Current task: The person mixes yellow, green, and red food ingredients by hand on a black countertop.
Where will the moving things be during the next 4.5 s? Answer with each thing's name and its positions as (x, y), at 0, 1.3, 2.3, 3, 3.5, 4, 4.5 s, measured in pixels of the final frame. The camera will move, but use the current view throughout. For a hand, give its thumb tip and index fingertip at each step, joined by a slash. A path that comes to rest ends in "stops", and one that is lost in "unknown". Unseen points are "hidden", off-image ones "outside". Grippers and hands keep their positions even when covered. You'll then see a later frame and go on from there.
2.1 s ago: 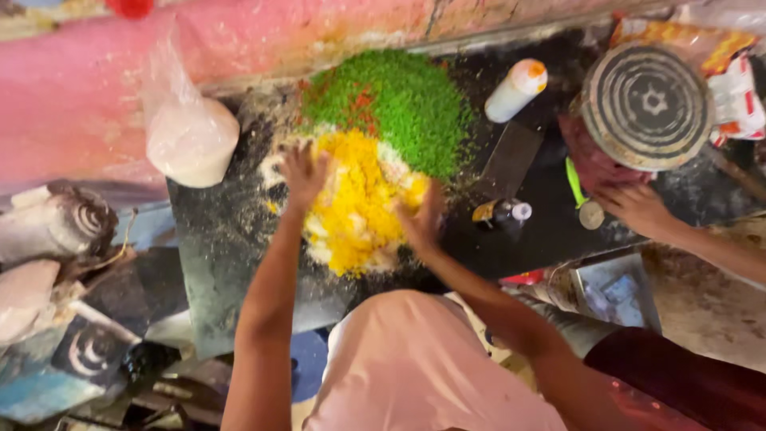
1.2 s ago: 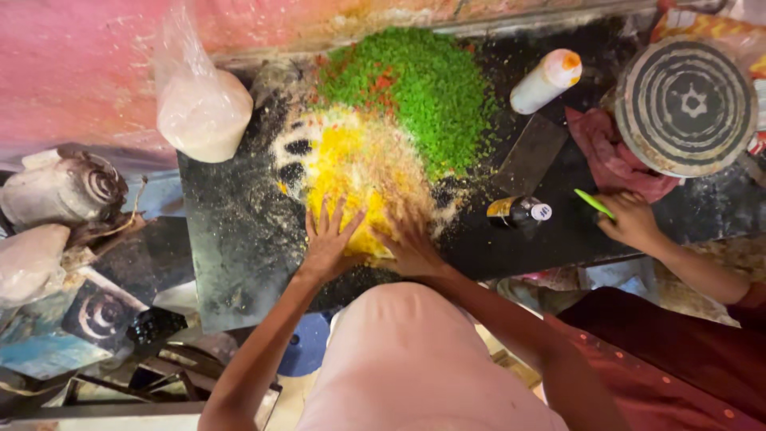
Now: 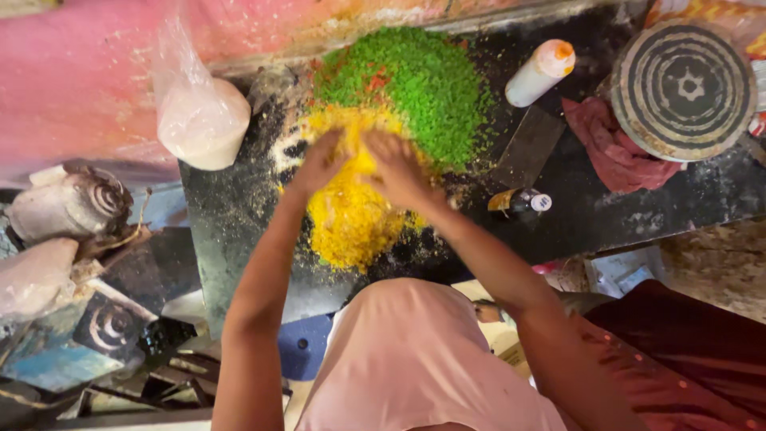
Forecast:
yellow chopped food mixture: (356, 194) (364, 174) (375, 182) (374, 187) (385, 188) (383, 191) (375, 223)
left hand: (355, 157)/(348, 129) (362, 229)/(351, 187) (362, 135)/(360, 123) (377, 194)/(373, 161) (361, 161)/(376, 145) (342, 109)/(354, 105) (380, 194)/(379, 157)
right hand: (360, 179)/(361, 137) (372, 249)/(375, 204) (412, 157)/(388, 149) (388, 200)/(395, 164) (414, 186)/(398, 165) (442, 163)/(427, 154) (411, 194)/(404, 167)

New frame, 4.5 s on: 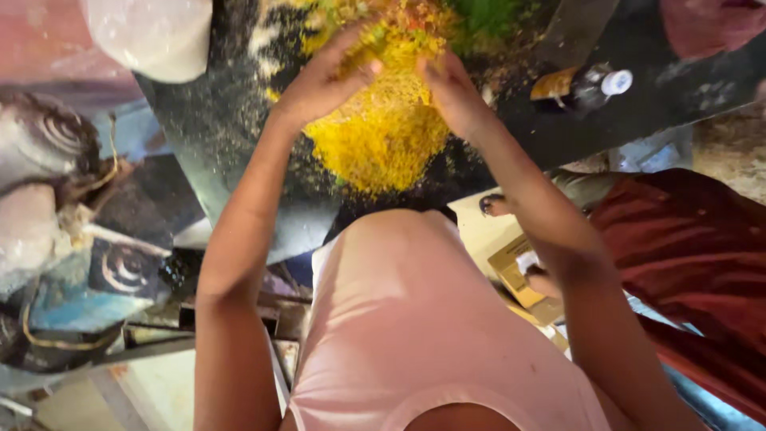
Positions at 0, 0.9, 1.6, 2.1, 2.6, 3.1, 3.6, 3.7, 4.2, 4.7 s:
yellow chopped food mixture: (376, 114) (369, 68) (372, 53) (370, 56) (371, 45) (376, 63) (372, 64) (372, 67) (370, 58) (385, 51)
left hand: (379, 74)/(372, 21) (379, 82)/(367, 28) outside (348, 3)/outside outside (335, 2)/outside outside (372, 45)/(362, 2) (347, 164)/(370, 122) (355, 81)/(324, 39)
right hand: (419, 68)/(406, 33) (379, 91)/(372, 38) (410, 27)/outside (410, 5)/outside outside (438, 61)/(503, 21) outside (405, 45)/(404, 4) (399, 118)/(389, 100) (399, 106)/(461, 57)

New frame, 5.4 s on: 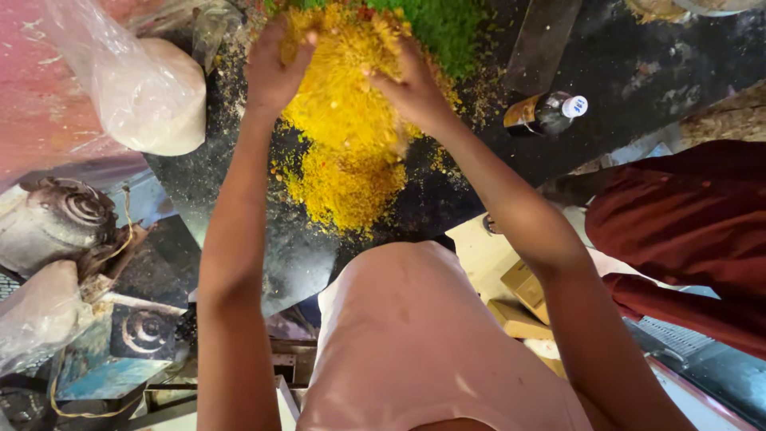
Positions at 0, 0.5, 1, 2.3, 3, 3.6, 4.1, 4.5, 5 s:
left hand: (318, 47)/(294, 22) (351, 209)/(341, 170) (354, 95)/(315, 53) (330, 150)/(320, 106) (301, 39)/(277, 19) (294, 35)/(291, 16) (346, 52)/(330, 28) (316, 82)/(308, 68) (322, 107)/(298, 94)
right hand: (367, 82)/(391, 31) (384, 192)/(375, 178) (416, 93)/(447, 60) (378, 125)/(349, 117) (358, 79)/(404, 44) (383, 51)/(378, 27) (370, 126)/(401, 69) (377, 104)/(372, 60) (336, 142)/(346, 85)

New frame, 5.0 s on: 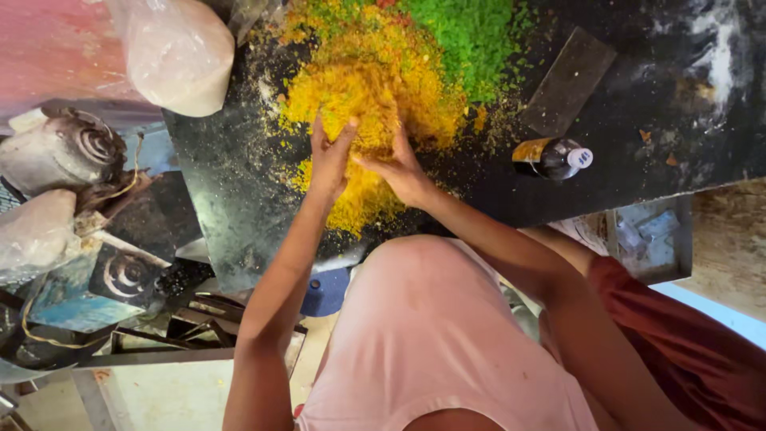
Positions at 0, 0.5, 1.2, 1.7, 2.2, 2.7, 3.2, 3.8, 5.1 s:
yellow chopped food mixture: (363, 120) (368, 126) (361, 123) (364, 125) (371, 139) stops
small clear plastic packet: (254, 17) (254, 17) (254, 17) (254, 17) (268, 1) (277, 28) (364, 76) (354, 73) (378, 40)
left hand: (350, 124)/(328, 106) (373, 88)/(355, 53) (355, 145)/(350, 90) (363, 96)/(344, 73) (278, 18)/outside (268, 27)/(266, 13) (358, 91)/(354, 73) (333, 58)/(353, 51) (364, 56)/(370, 47)
right hand: (359, 162)/(378, 109) (368, 140)/(371, 91) (392, 123)/(385, 88) (388, 129)/(416, 96) (411, 136)/(419, 124) (422, 163)/(425, 151) (365, 119)/(381, 51) (379, 83)/(369, 68) (398, 18)/(391, 1)

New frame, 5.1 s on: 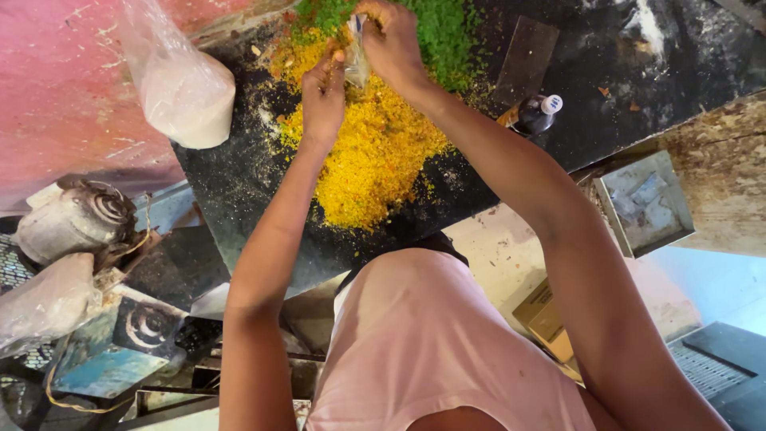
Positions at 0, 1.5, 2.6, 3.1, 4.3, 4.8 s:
yellow chopped food mixture: (365, 144) (365, 144) (366, 103) (367, 118) (368, 112) (369, 112)
small clear plastic packet: (356, 53) (221, 146) hidden hidden hidden hidden
left hand: (343, 58)/(348, 53) (217, 155)/(215, 140) (344, 80)/(336, 70) (332, 47)/(315, 21) (345, 151)/(337, 113) (363, 118)/(363, 108)
right hand: (368, 23)/(359, 9) (356, 141)/(352, 107) (374, 122)/(415, 91) (420, 97)/(411, 74) (400, 115)/(388, 102) (393, 122)/(382, 96)

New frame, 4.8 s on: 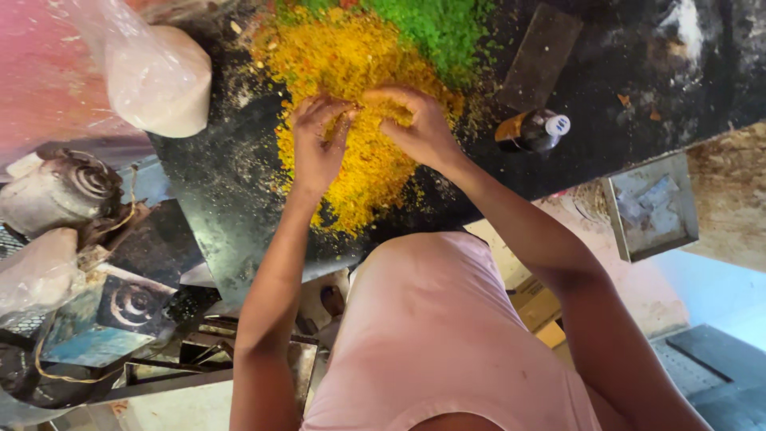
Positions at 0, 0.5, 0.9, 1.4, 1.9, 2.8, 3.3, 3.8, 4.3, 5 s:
yellow chopped food mixture: (357, 114) (354, 122) (354, 122) (354, 122) (370, 128) (368, 128) (359, 138) (360, 137) (363, 134) (368, 121)
left hand: (351, 119)/(350, 109) (316, 137)/(317, 125) (127, 227)/(131, 230) (191, 193)/(147, 207) (313, 62)/(308, 48) (334, 53)/(316, 31) (341, 107)/(332, 70) (316, 145)/(313, 112) (322, 128)/(323, 111) (325, 116)/(294, 101)
right hand: (382, 124)/(371, 96) (389, 116)/(380, 100) (422, 129)/(417, 125) (435, 131)/(437, 120) (421, 88)/(431, 67) (404, 81)/(417, 64) (356, 142)/(361, 81) (411, 145)/(390, 123) (370, 182)/(369, 146) (379, 159)/(425, 123)

